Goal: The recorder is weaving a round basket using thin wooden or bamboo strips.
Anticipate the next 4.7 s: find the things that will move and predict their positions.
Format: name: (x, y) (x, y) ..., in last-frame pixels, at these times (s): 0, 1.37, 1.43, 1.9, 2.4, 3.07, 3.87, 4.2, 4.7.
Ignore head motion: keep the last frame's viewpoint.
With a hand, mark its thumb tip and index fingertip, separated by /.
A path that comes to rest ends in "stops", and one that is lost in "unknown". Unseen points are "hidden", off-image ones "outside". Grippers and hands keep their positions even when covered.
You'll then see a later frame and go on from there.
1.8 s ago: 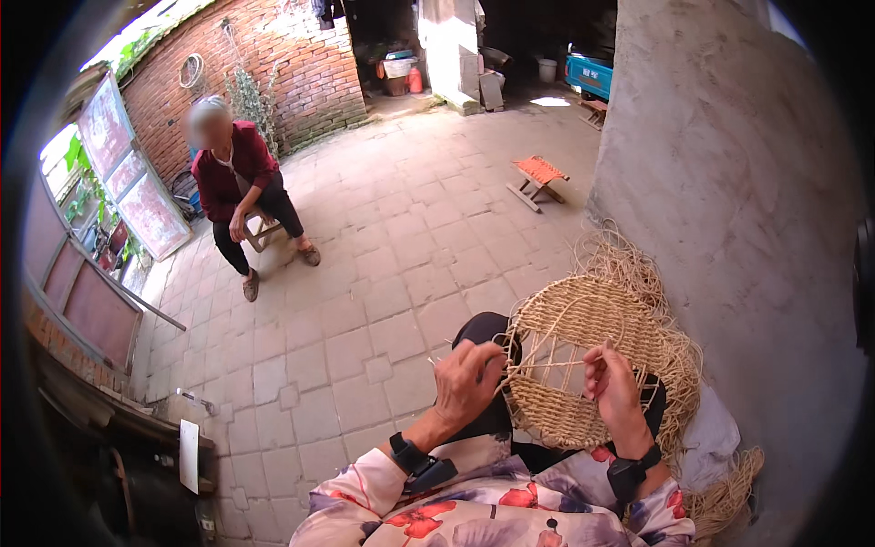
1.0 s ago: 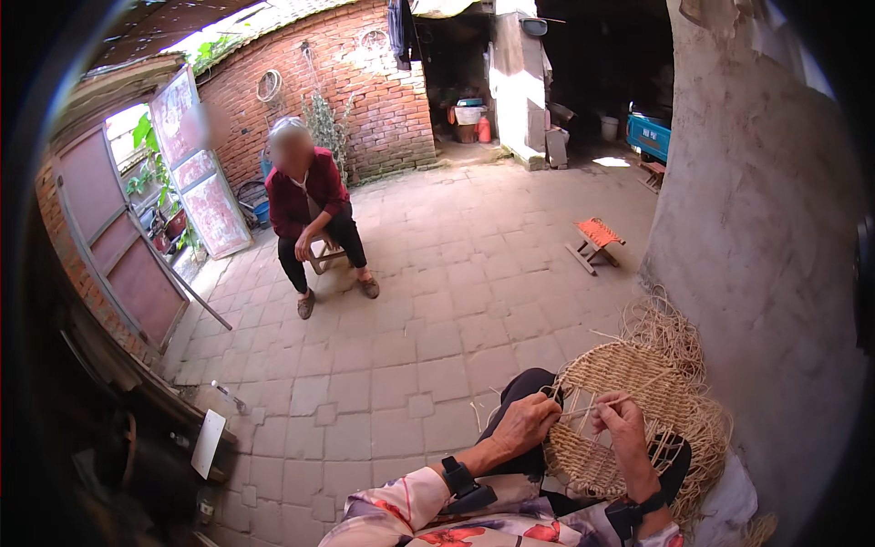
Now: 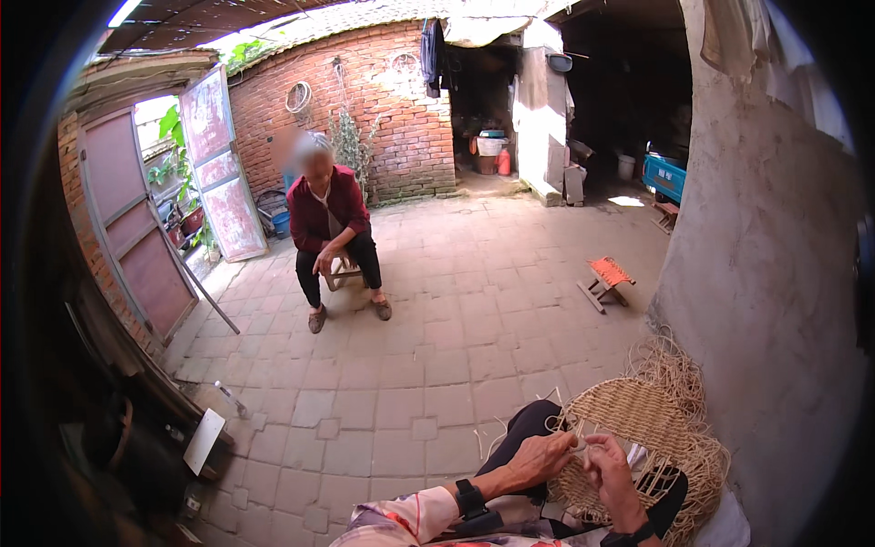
short straw weaving strand: (581, 438) (623, 467) (611, 466) (598, 464) (602, 432) (592, 442) (622, 446) (639, 476) (635, 454)
left hand: (571, 457)/(569, 447) (558, 453)/(566, 452) (561, 453)/(567, 452) (571, 451)/(573, 445) (586, 456)/(579, 455) (586, 462)/(579, 463) (577, 452)/(578, 445) (599, 471)/(601, 467) (609, 471)/(604, 468)
right hand: (589, 453)/(589, 437) (683, 470)/(675, 468) (653, 479)/(639, 477) (638, 466)/(618, 470) (609, 426)/(606, 426) (600, 452)/(600, 445) (660, 476)/(646, 482) (701, 473)/(677, 474) (646, 450)/(641, 446)

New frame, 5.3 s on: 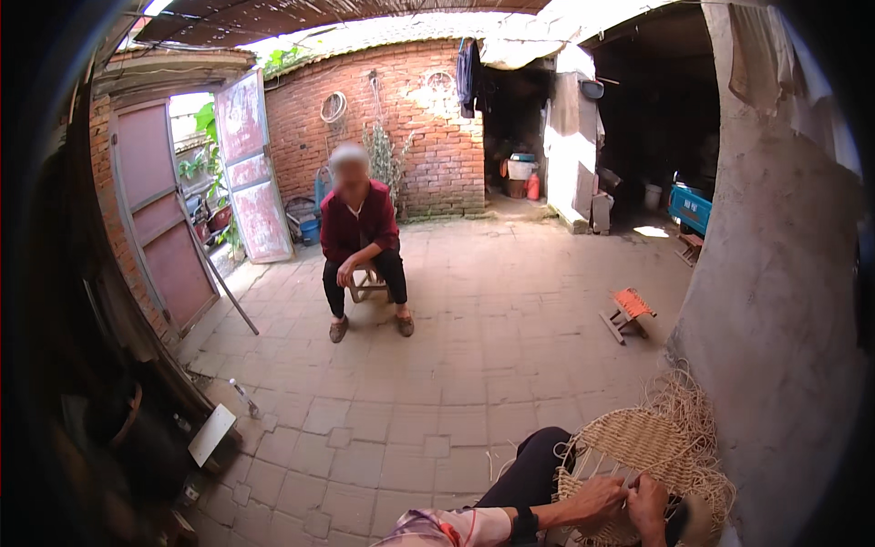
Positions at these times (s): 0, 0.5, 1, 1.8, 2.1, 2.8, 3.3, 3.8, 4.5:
short straw weaving strand: (630, 484) (645, 503) (666, 518) (644, 485) (656, 473) (664, 536) (663, 522) (649, 524) (666, 524)
left hand: (621, 502)/(617, 497) (629, 508)/(631, 501) (634, 513)/(632, 509) (632, 513)/(629, 509) (635, 513)/(634, 512) (657, 523)/(656, 521) (658, 521)/(668, 513) (653, 507)/(678, 501) (654, 516)/(673, 496)
right hand: (634, 492)/(636, 487) (649, 515)/(648, 509) (720, 504)/(698, 505) (652, 499)/(654, 495) (660, 501)/(675, 485) (689, 537)/(689, 532) (657, 534)/(663, 526) (650, 524)/(652, 524) (667, 530)/(679, 524)

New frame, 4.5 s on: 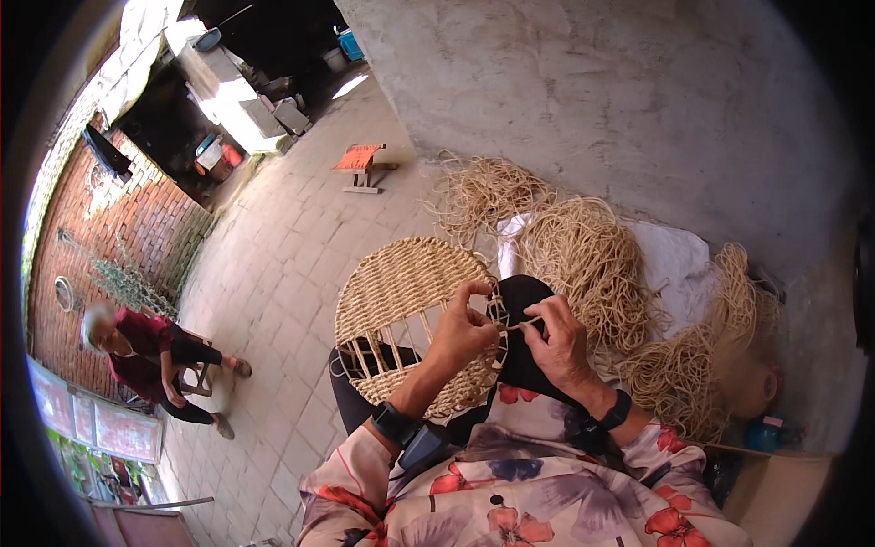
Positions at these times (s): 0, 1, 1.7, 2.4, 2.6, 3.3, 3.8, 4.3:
short straw weaving strand: (518, 325) (528, 297) (529, 327) (498, 331) (500, 331) (459, 344) (444, 324) (451, 314)
left hand: (493, 331)/(492, 295) (485, 336)/(485, 307) (484, 335)/(486, 307) (487, 344)/(500, 316) (484, 339)/(487, 323) (416, 357)/(416, 358) (413, 301)/(413, 294) (444, 325)/(454, 291)
right hand: (528, 327)/(532, 313) (511, 336)/(522, 335) (503, 366)/(498, 332) (523, 334)/(510, 329) (528, 322)/(519, 319) (499, 339)/(496, 331) (486, 360)/(475, 341) (472, 359)/(476, 351)

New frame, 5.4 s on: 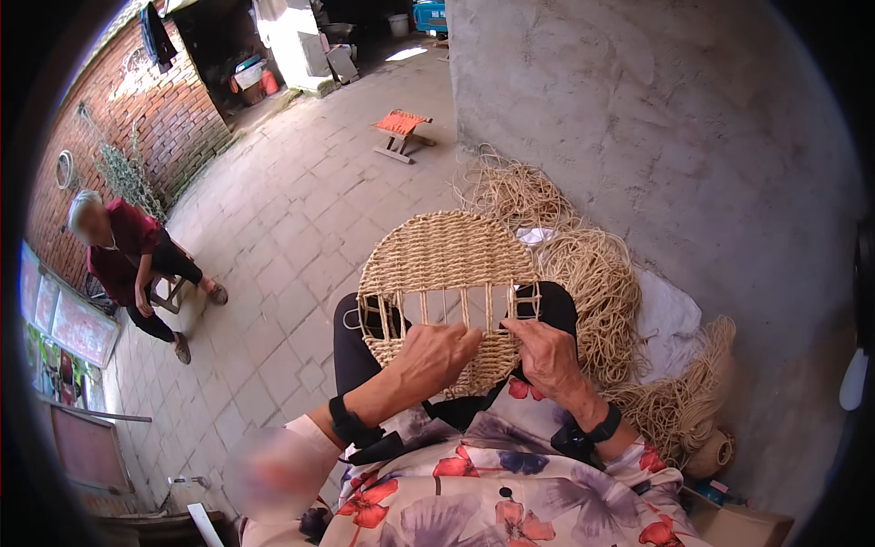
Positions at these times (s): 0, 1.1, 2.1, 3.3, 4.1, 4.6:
short straw weaving strand: (492, 332) (465, 326) (437, 335) hidden hidden hidden
left hand: (465, 350)/(466, 344) (433, 322)/(448, 301) (399, 337)/(398, 338) (375, 291)/(377, 294) (370, 295)/(369, 306) (370, 290)/(367, 304)
right hand: (525, 344)/(509, 324) (489, 334)/(493, 335) (492, 341)/(481, 330) (543, 282)/(549, 269) (539, 292)/(549, 280) (539, 288)/(547, 277)

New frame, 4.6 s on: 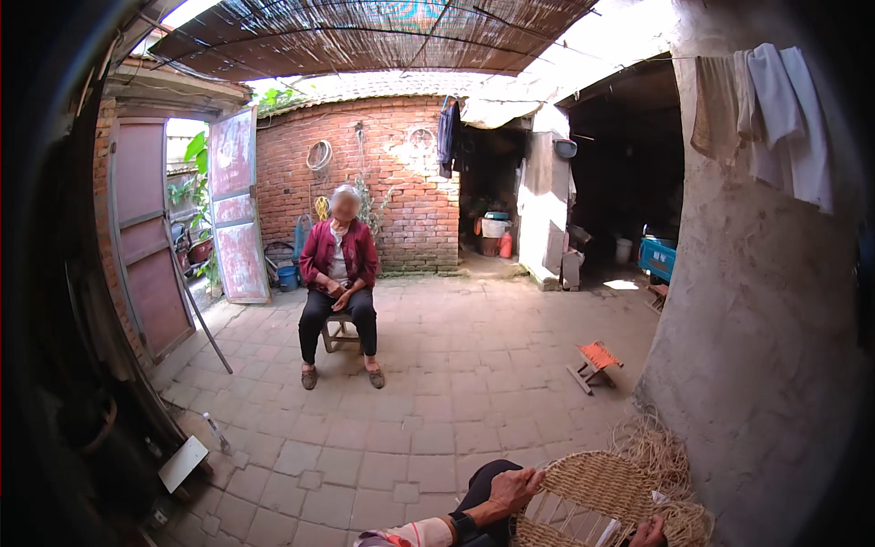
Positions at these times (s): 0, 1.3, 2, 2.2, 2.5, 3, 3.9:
round woven basket: (585, 511) (530, 513) (564, 520) (579, 513) stops
long straw weaving strand: hidden outside hidden hidden hidden hidden (568, 492)
left hand: (543, 474)/(530, 481) (507, 462)/(498, 470) (517, 477)/(508, 483) (533, 476)/(523, 481) (535, 479)/(527, 481) (539, 475)/(527, 480) (447, 406)/(447, 423)
right hand: (645, 525)/(653, 520) outside outside (670, 524)/(662, 531) (651, 522)/(658, 517) (674, 526)/(682, 520) (733, 531)/(734, 528)

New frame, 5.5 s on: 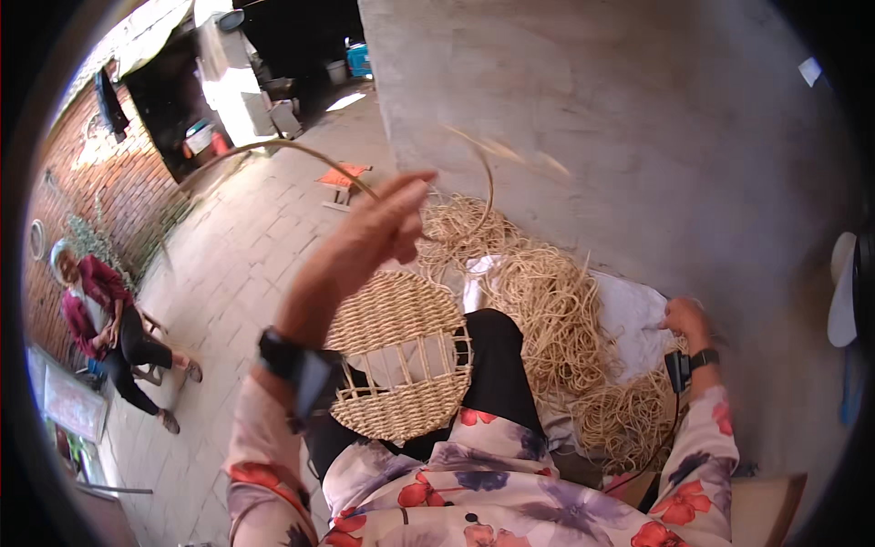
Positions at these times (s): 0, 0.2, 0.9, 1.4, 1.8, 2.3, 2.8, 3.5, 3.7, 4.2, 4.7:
long straw weaving strand: (328, 160) (363, 251) (441, 343) (448, 374) (456, 408) (461, 359) (432, 357) (425, 372) (419, 371) (372, 376) (384, 377)
left hand: (387, 186)/(418, 185) (420, 235)/(447, 255) (326, 327)/(332, 331) (425, 381)/(427, 380) (449, 406)/(451, 406) (435, 371)/(453, 345) (419, 361)/(426, 340) (405, 377)/(422, 350) (404, 377)/(419, 348) (356, 381)/(352, 352) (373, 381)/(382, 350)
right hand: (661, 317)/(670, 313) (608, 268)/(606, 260) (570, 333)/(570, 337) (482, 379)/(478, 363) (463, 419)/(466, 415) (482, 368)/(485, 366) (453, 358)/(453, 345) (430, 372)/(433, 372) (427, 373)/(429, 370) (385, 384)/(383, 378) (393, 375)/(392, 373)

